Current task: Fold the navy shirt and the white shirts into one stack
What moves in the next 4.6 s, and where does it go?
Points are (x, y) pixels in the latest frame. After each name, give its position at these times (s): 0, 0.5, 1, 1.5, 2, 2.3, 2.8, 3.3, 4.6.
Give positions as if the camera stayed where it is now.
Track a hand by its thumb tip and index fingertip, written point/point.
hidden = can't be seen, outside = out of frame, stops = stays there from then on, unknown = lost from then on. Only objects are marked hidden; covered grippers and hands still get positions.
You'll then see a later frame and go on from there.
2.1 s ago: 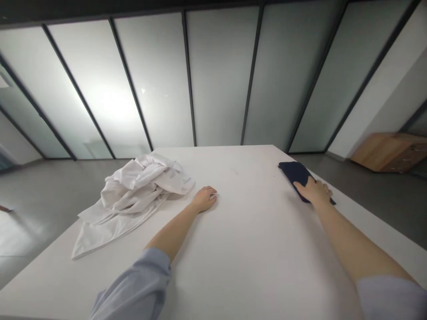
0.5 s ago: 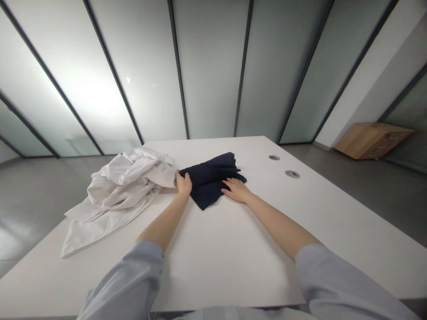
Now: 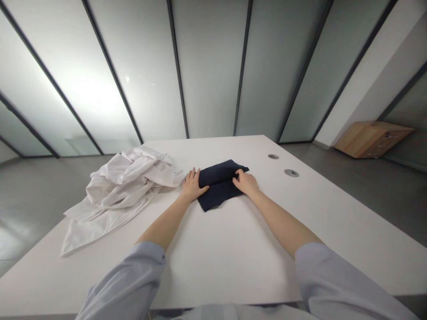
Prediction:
navy shirt: (218, 182) (216, 185) (224, 192) (224, 193) (228, 184) (225, 191) (236, 179) (234, 187) hidden
left hand: (207, 187)/(200, 172) (190, 173)/(193, 175) (197, 177)/(196, 171) (204, 184)/(199, 170) (211, 193)/(213, 172) (207, 194)/(215, 185) (200, 177)/(196, 171) (217, 197)/(212, 174) unknown
right hand: (234, 178)/(236, 174) (227, 184)/(227, 177) (239, 178)/(243, 177) (242, 177)/(243, 179) (215, 189)/(216, 192) (232, 174)/(228, 174) (258, 169)/(259, 172) unknown

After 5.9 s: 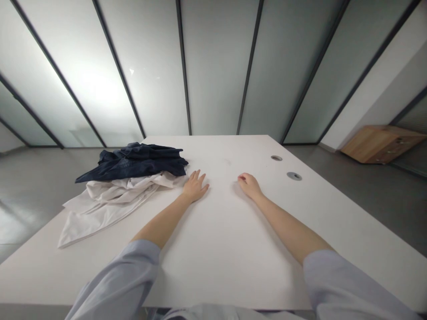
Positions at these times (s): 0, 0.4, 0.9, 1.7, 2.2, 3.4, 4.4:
right hand: (237, 178)/(235, 179) (226, 189)/(233, 178) (226, 189)/(233, 178) unknown

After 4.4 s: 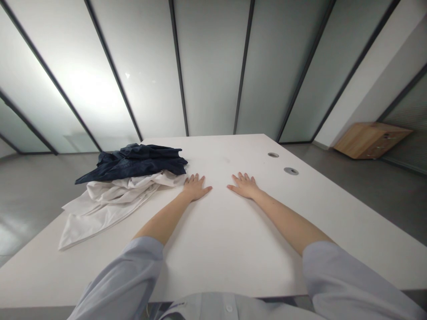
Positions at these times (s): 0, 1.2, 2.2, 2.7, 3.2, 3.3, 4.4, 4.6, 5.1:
navy shirt: (138, 163) (137, 163) (219, 183) (233, 179) (227, 179) (228, 183) (240, 186) (235, 183) (225, 187)
left hand: (212, 187)/(204, 177) (165, 161)/(162, 160) (232, 192)/(236, 180) (234, 188)/(221, 184) (222, 188)/(218, 177) (221, 191)/(225, 185) (234, 186)/(223, 185) (224, 179)/(215, 181) (209, 175)/(206, 173)
right hand: (227, 186)/(233, 176) (234, 180)/(233, 181) (235, 180)/(232, 175) (256, 174)/(262, 173) (237, 186)/(238, 188) (234, 189)/(232, 192) (240, 179)/(251, 179) (242, 177)/(252, 181) (229, 197)/(230, 185)

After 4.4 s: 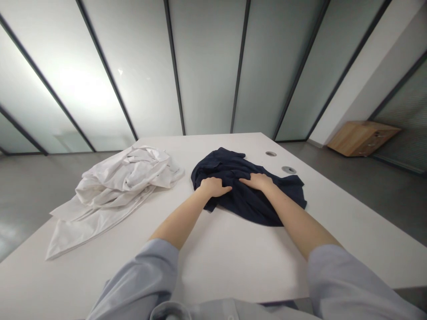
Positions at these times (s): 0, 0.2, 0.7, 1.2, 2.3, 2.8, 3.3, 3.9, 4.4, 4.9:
navy shirt: (239, 187) (234, 183) (223, 187) (223, 174) (225, 185) (224, 192) (227, 189) (221, 185) (228, 194) (223, 194)
left hand: (233, 186)/(221, 185) (222, 179)/(213, 181) (206, 175)/(204, 173) (215, 182)/(209, 173) (210, 182)/(203, 173) (211, 193)/(199, 181) (214, 179)/(205, 171) (207, 176)/(200, 171) (215, 181)/(207, 175) (205, 175)/(200, 170)
right hand: (238, 179)/(249, 178) (240, 177)/(250, 180) (227, 197)/(228, 185) (235, 171)/(242, 165) (246, 176)/(247, 169) (240, 192)/(243, 180) (240, 178)/(240, 171) (235, 174)/(239, 168) (241, 182)/(241, 177) (241, 178)/(245, 170)

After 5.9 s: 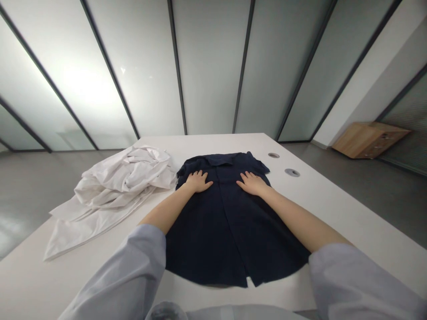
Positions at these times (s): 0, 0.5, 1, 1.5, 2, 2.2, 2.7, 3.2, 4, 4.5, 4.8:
left hand: (213, 182)/(206, 174) (216, 174)/(214, 164) unknown
right hand: (236, 182)/(240, 175) (230, 166)/(231, 162) (234, 152)/(234, 148) (232, 181)/(235, 173) (234, 181)/(236, 173) unknown

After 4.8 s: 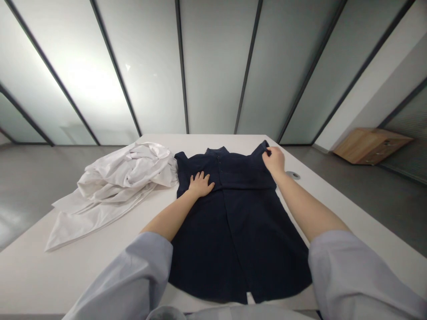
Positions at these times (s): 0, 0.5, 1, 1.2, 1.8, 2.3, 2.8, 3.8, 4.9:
left hand: (214, 183)/(209, 175) (214, 183)/(209, 175) (213, 184)/(209, 175) (213, 184)/(209, 176) (214, 184)/(209, 176) (200, 165)/(196, 161) (190, 159)/(188, 160) (184, 150)/(182, 151) (195, 149)/(196, 146)
right hand: (265, 154)/(264, 150) (239, 171)/(238, 166) (241, 173)/(246, 167) (240, 174)/(244, 169) (233, 180)/(234, 173) stops

